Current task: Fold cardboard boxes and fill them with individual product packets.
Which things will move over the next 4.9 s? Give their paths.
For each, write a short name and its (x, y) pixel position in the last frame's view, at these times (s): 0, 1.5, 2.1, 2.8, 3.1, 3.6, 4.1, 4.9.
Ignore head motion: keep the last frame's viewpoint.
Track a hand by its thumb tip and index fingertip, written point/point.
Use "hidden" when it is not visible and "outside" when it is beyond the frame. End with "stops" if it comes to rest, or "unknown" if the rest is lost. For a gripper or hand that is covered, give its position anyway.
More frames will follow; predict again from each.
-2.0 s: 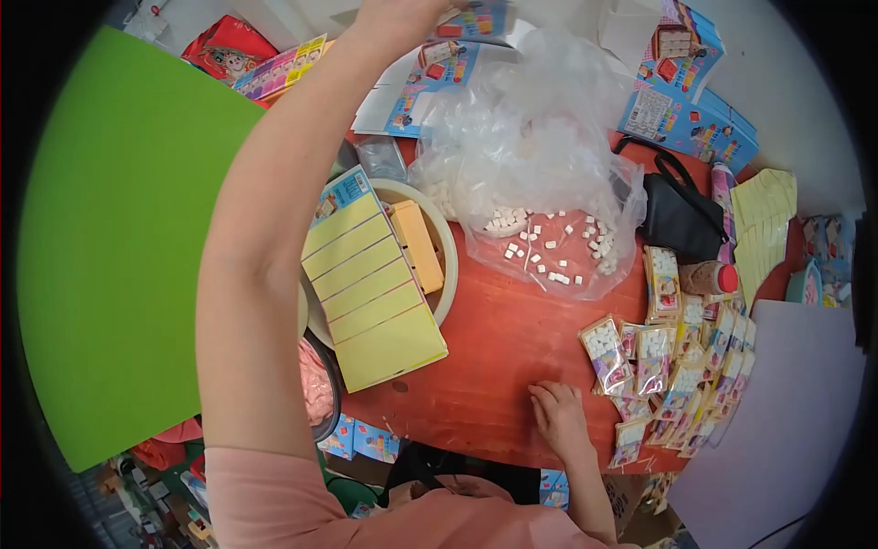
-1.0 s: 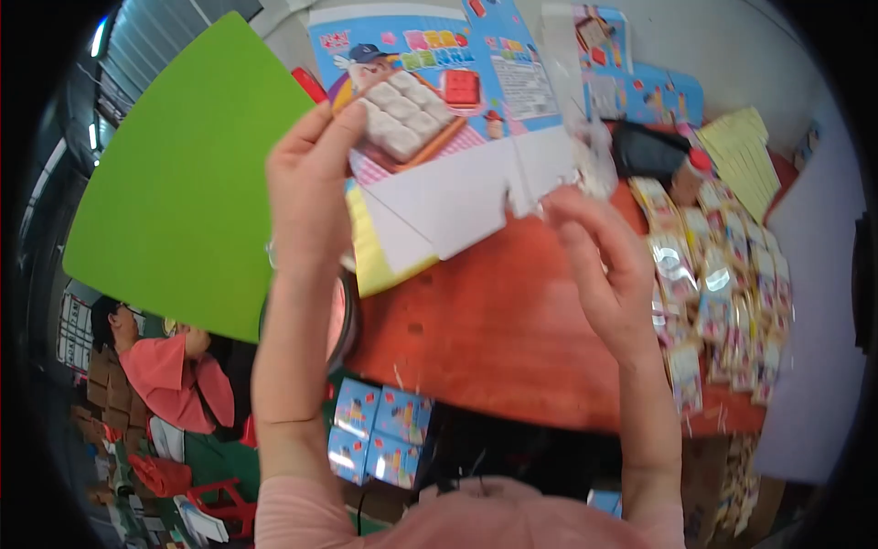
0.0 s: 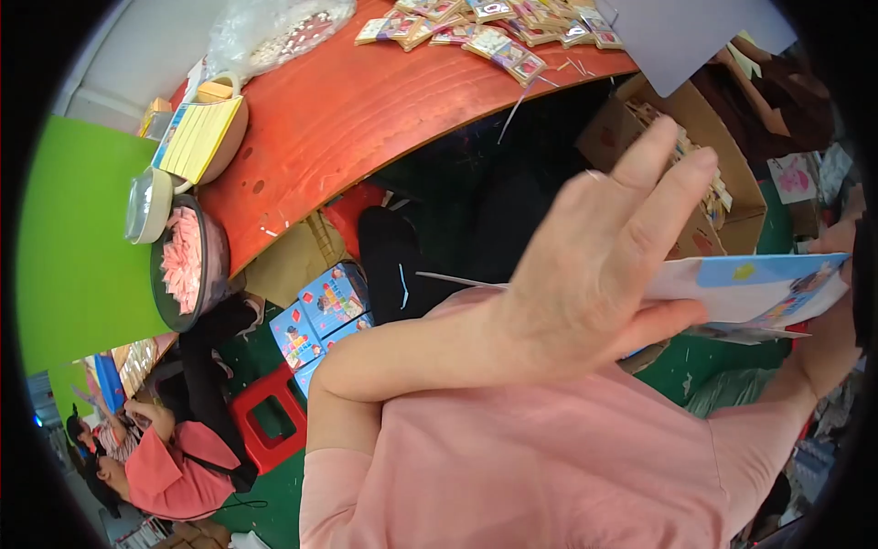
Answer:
blue printed cardboard display box: (741, 291) (545, 188) (476, 184) (493, 234) (494, 238) (489, 168) (509, 182) (513, 193)
left hand: (672, 313)/(702, 163) (454, 147)/(450, 136) (387, 171)/(393, 164) (532, 170)/(532, 170) (552, 192)/(555, 190) (423, 132)/(402, 111) (443, 135)/(438, 130) (449, 155)/(462, 146)
right hand: (847, 231)/(811, 200) (601, 139)/(595, 110) (528, 118)/(488, 94) (565, 134)/(492, 86) (578, 212)/(536, 152) (571, 175)/(541, 149) (546, 167)/(537, 159) (543, 165)/(509, 152)

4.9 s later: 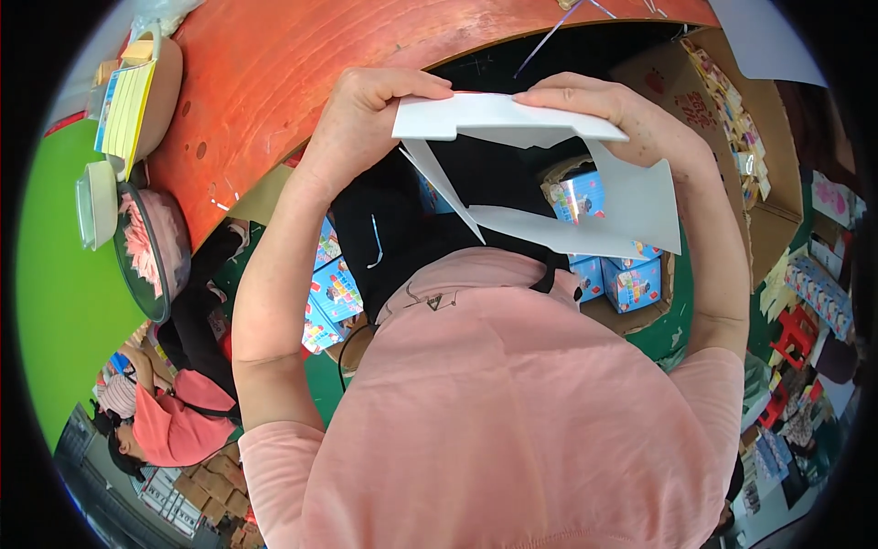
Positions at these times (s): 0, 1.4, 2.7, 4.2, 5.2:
blue printed cardboard display box: (521, 165) (516, 189) (520, 201) (501, 196) (509, 193)
left hand: (430, 103)/(451, 90) (426, 110)/(427, 108) (497, 172)/(521, 85) (477, 169)/(470, 142) (491, 178)/(482, 154)
right hand: (570, 125)/(522, 103) (510, 111)/(512, 114) (548, 171)/(562, 96) (560, 168)/(534, 150) (554, 262)/(547, 250)

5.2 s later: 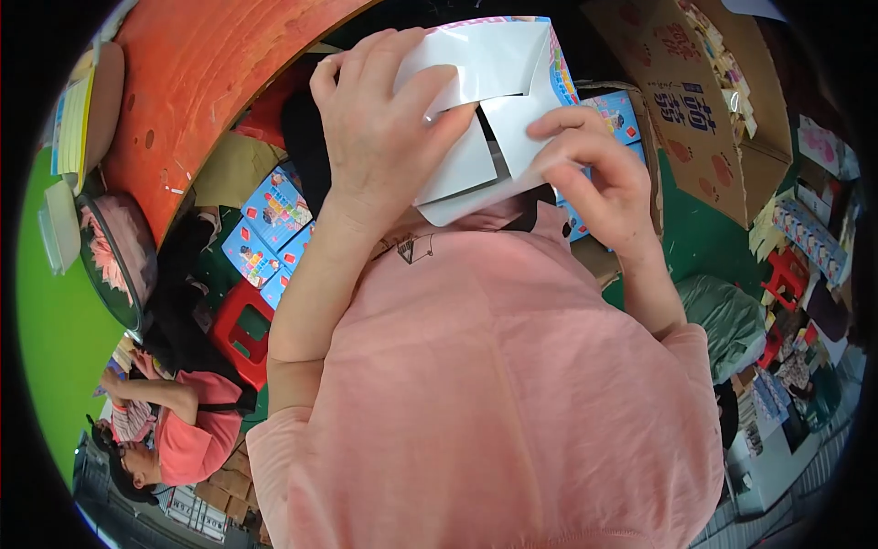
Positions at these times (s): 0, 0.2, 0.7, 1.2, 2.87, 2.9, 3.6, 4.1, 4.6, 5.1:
left hand: (460, 105)/(447, 78) (466, 111)/(460, 73) (465, 115)/(467, 83) (470, 110)/(496, 73) (501, 86)/(532, 65) (503, 87)/(531, 65) (474, 116)/(490, 86) (475, 105)/(480, 84) (472, 102)/(462, 79) (456, 92)/(461, 68)
right hand: (543, 189)/(533, 177) (539, 154)/(535, 124) (549, 146)/(557, 126) (542, 173)/(543, 160) (584, 188)/(601, 161) (554, 205)/(568, 183) (558, 153)/(551, 122) (546, 137)/(533, 111) (540, 112)/(546, 95) (560, 100)/(555, 86)

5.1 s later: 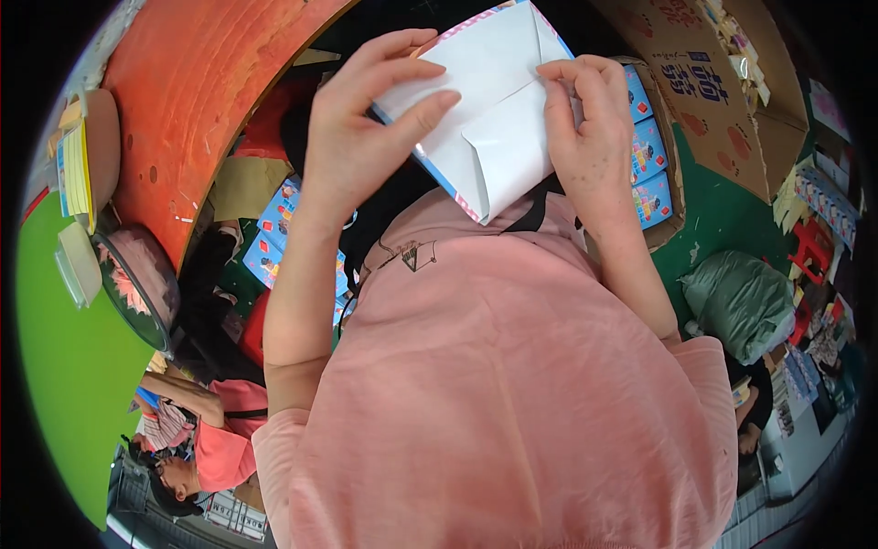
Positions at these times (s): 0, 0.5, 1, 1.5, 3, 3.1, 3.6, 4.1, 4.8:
blue printed cardboard display box: (480, 110) (478, 121) (481, 117) (473, 112) (183, 5) outside outside (175, 23) (174, 57)
left hand: (437, 95)/(438, 69) (421, 91)/(436, 72) (369, 89)/(376, 71) (344, 97)/(335, 71) (206, 72)/(163, 88) (223, 65)/(170, 78) (233, 61)/(163, 82) (199, 74)/(156, 96) (193, 117)/(167, 127)
right hand: (553, 87)/(546, 72) (548, 102)/(533, 85) (621, 100)/(621, 70) (574, 76)/(550, 56) (207, 43)/(191, 24) (218, 24)/outside (212, 26)/(222, 10) unknown

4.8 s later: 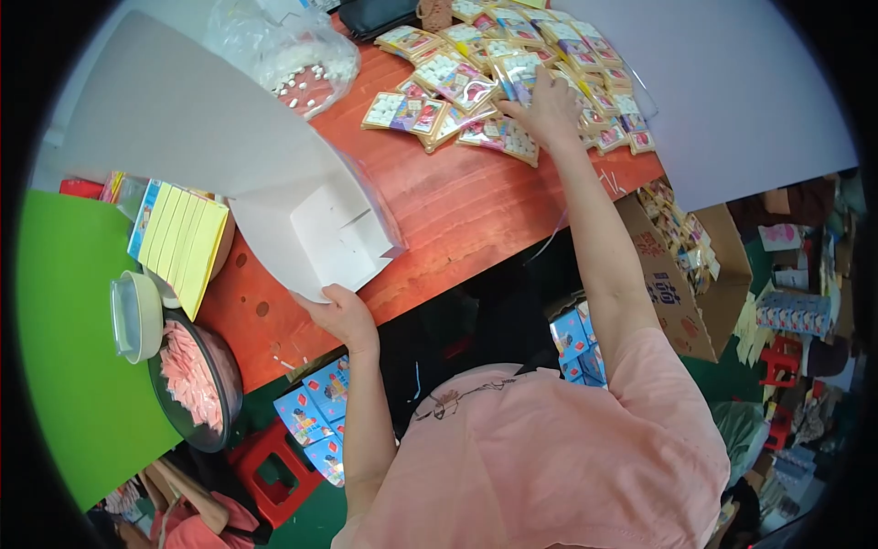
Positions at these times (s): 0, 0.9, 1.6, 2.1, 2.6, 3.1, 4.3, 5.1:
blue printed cardboard display box: (316, 220) (336, 204) (321, 213) (315, 209) (328, 215) (327, 205) (316, 210) (325, 203)
small stack of candy packets: (520, 78) (330, 202) (320, 207) stops
small stack of candy packets: (456, 78) (456, 78) (451, 75) (448, 72) (291, 226) (307, 206) stops
small stack of candy packets: hidden hidden hidden (431, 124) (431, 124) (431, 124) (468, 106) (320, 145)
left hand: (323, 287)/(289, 275) (349, 274)/(299, 256) (334, 276)/(298, 263) (329, 277)/(294, 270) (330, 274)/(296, 264) (343, 270)/(302, 255) (334, 270)/(294, 260) (343, 270)/(298, 259)
right hand: (512, 100)/(545, 69) (356, 203)/(318, 192) (309, 158)/(309, 164) (448, 93)/(457, 57) (338, 206)/(303, 180) (345, 195)/(318, 182) (471, 124)/(454, 91) (353, 170)/(325, 127)

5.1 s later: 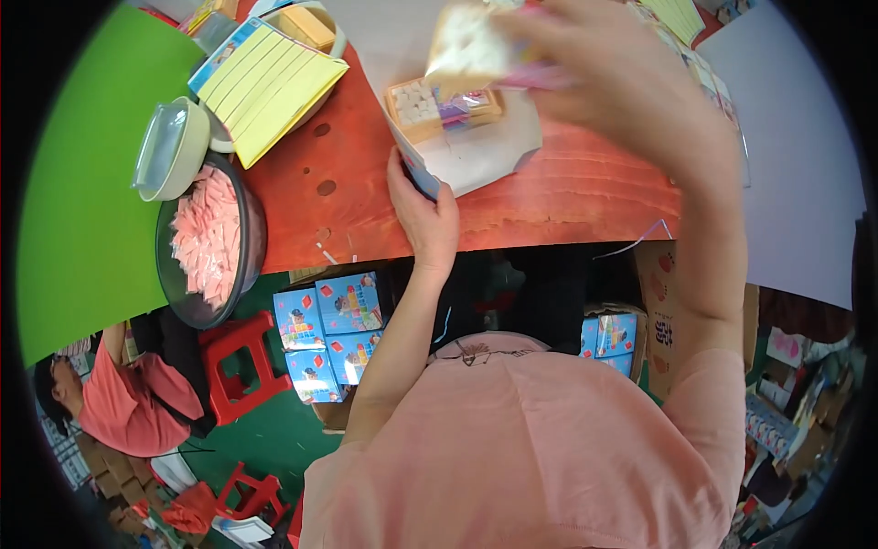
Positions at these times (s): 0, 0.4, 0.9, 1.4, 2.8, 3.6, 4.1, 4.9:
blue printed cardboard display box: (453, 110) (454, 109) (434, 106) (433, 107) (441, 99) (466, 105) (442, 102) (428, 98)
small stack of candy packets: (494, 52) (443, 85) (444, 81) (432, 92) hidden hidden hidden hidden
small stack of candy packets: (589, 57) (589, 57) (589, 57) (575, 55) (440, 89) hidden hidden hidden
small stack of candy packets: hidden (666, 90) (666, 90) (666, 90) (661, 70) (446, 79) (436, 64) (423, 72)
right hand: (541, 91)/(531, 39) (455, 82)/(433, 67) (428, 103)/(422, 94) (572, 53)/(600, 71) (643, 72)/(669, 57) (472, 86)/(426, 68) (445, 88)/(427, 63) (667, 142)/(688, 145)

